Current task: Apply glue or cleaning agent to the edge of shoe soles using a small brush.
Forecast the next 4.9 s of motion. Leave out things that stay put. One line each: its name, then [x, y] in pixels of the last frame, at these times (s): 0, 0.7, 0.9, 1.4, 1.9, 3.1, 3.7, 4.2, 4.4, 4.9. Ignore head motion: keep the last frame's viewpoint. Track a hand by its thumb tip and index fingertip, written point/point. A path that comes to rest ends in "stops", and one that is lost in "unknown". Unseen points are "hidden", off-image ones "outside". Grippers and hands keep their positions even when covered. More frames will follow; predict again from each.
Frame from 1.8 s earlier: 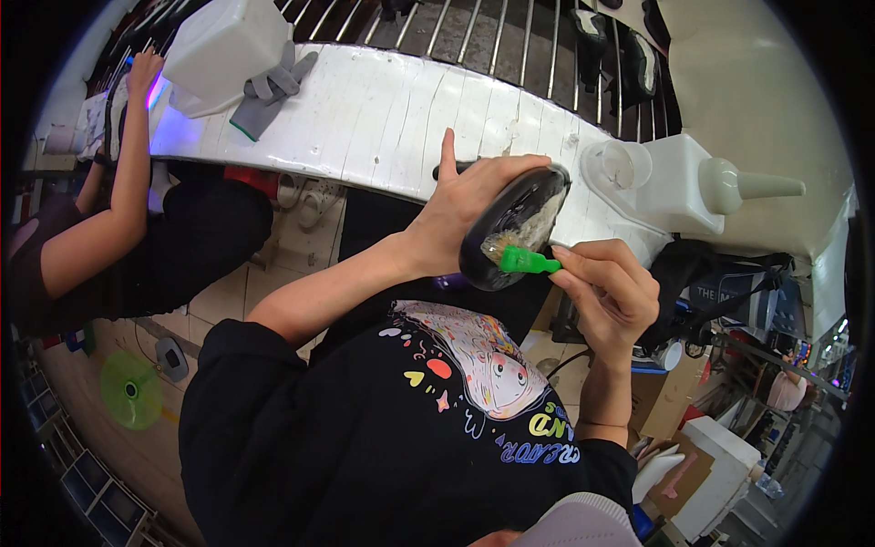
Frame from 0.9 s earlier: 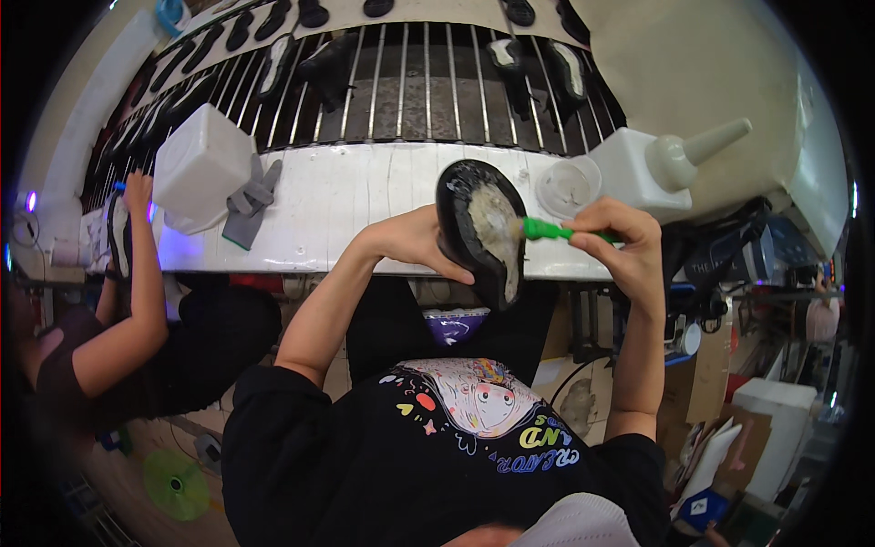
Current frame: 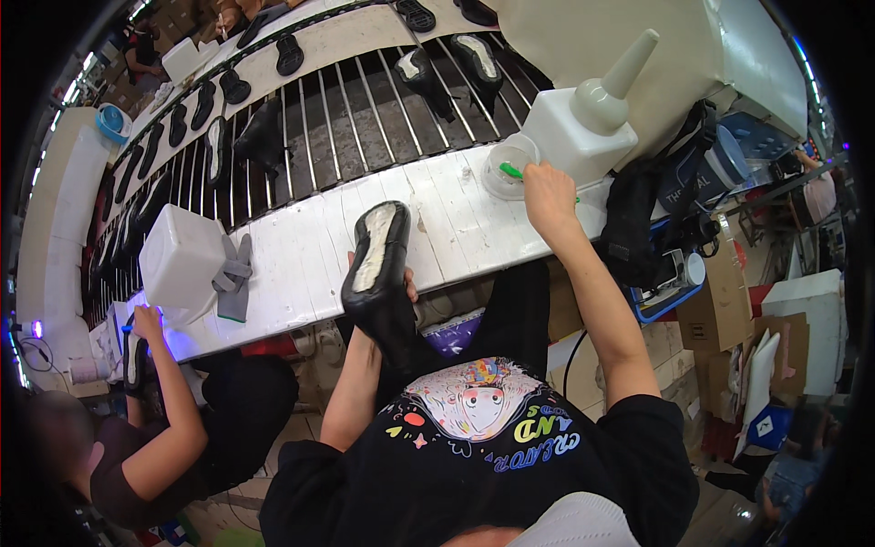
black leather ankle boot: [381, 280] [415, 252] [418, 251] [428, 249] [417, 238] [425, 267] [456, 318] [451, 325] [444, 313] [427, 284]
small green brush: [526, 178] [478, 206] [471, 231] [453, 170] [451, 172] [491, 263] [474, 264] [489, 269] [476, 260] [443, 236]
left hand: [345, 255]/[397, 248] [367, 221]/[408, 221] [372, 220]/[409, 218] [422, 256]/[405, 217] [398, 231]/[407, 207] [392, 213]/[428, 225] [465, 280]/[497, 313] [473, 300]/[510, 332] [466, 289]/[503, 320] [400, 230]/[442, 241]
right hand: [537, 181]/[537, 182] [492, 208]/[490, 204] [483, 235]/[483, 224] [466, 176]/[468, 170] [466, 171]/[471, 163] [502, 266]/[497, 252] [484, 269]/[477, 257] [496, 272]/[486, 259] [487, 269]/[478, 252] [458, 232]/[467, 224]

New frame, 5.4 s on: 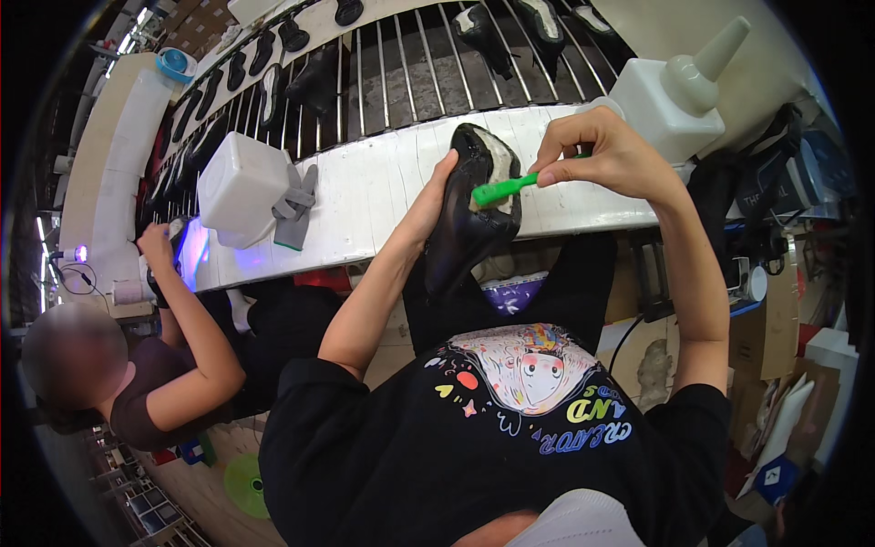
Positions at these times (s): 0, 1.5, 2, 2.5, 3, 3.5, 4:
black leather ankle boot: [473, 208] [454, 187] [431, 159] [416, 156] [426, 169] [439, 180] [444, 167]
small green brush: [525, 181] [564, 122] [461, 184] [435, 207] [522, 164] [616, 155] [610, 153]
left hand: [451, 150]/[487, 167] [416, 157]/[476, 161] [398, 155]/[431, 140] [371, 158]/[412, 132] [385, 144]/[410, 147] [472, 257]/[421, 180] [477, 223]/[400, 162]
right hand: [539, 184]/[542, 175] [540, 158]/[523, 125] [488, 213]/[471, 151] [471, 230]/[466, 160] [530, 191]/[529, 159] [618, 179]/[624, 161] [612, 176]/[623, 156]

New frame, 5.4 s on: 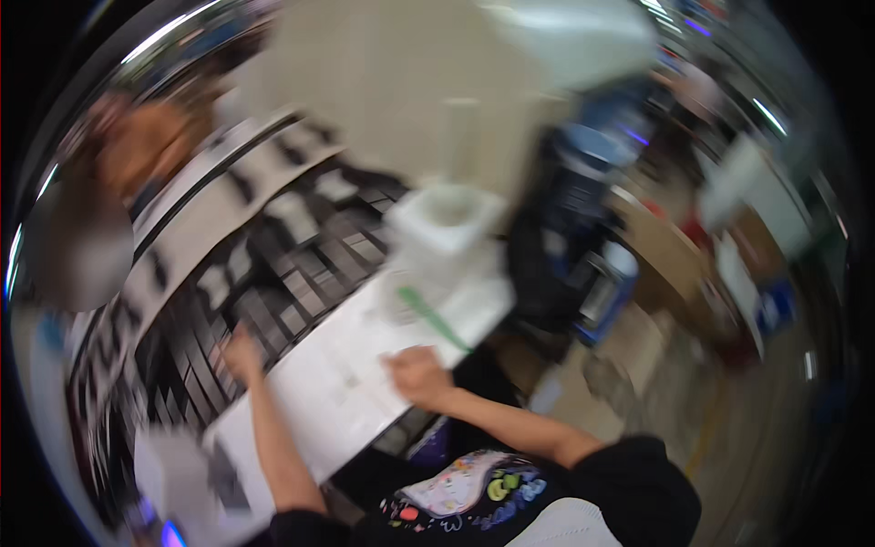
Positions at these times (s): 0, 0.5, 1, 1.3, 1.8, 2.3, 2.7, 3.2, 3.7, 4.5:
left hand: [230, 323]/[228, 342] [251, 333]/[243, 326] [273, 339]/[267, 346] [270, 335]/[266, 341] [270, 337]/[268, 342] [270, 330]/[268, 335] [276, 331]/[275, 333] stops
right hand: [396, 378]/[387, 361] [369, 380]/[363, 349] [370, 377]/[365, 346] [372, 373]/[366, 343] [374, 375]/[367, 344] [388, 379]/[379, 360] [394, 385]/[392, 369] [398, 384]/[392, 363] [398, 382]/[393, 362] [397, 383]/[399, 376]

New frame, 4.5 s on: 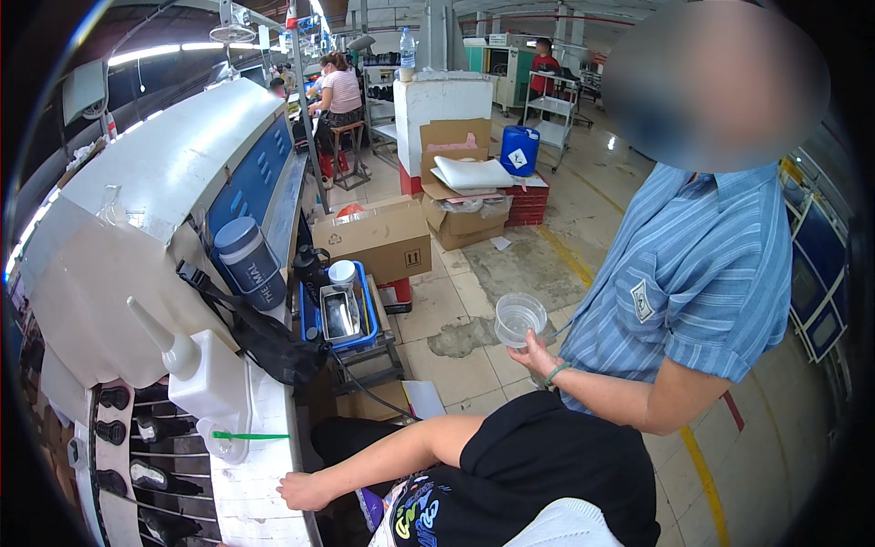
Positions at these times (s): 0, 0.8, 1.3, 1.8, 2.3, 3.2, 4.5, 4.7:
left hand: [220, 545]/outside [217, 536]/[224, 541] [221, 533]/[222, 537] [222, 535]/[224, 535] [219, 529]/[224, 535] [245, 546]/outside [278, 473]/[247, 480] [255, 481]/[228, 489]
right hand: [307, 503]/[304, 498] [302, 497]/[298, 493] [300, 499]/[299, 493] [313, 506]/[306, 499] [315, 530]/[304, 521] [227, 545]/[238, 542] [111, 371]/[111, 397] [118, 446]/[119, 456]

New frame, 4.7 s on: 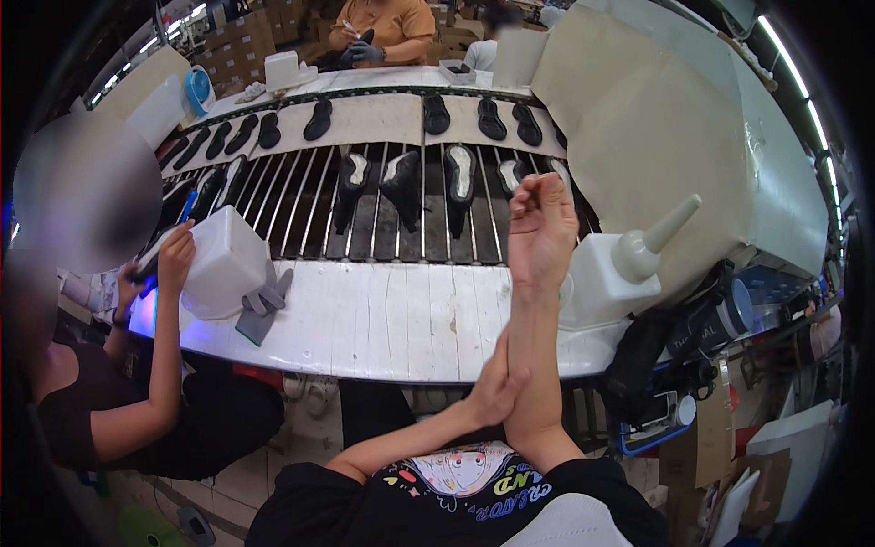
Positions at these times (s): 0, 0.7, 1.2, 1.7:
left hand: [528, 368]/[508, 315] [451, 263]/[447, 258] [456, 281]/[450, 275] [429, 281]/[427, 281]
right hand: [559, 183]/[545, 183] [524, 235]/[482, 219] [518, 261]/[485, 218] [468, 287]/[458, 241]

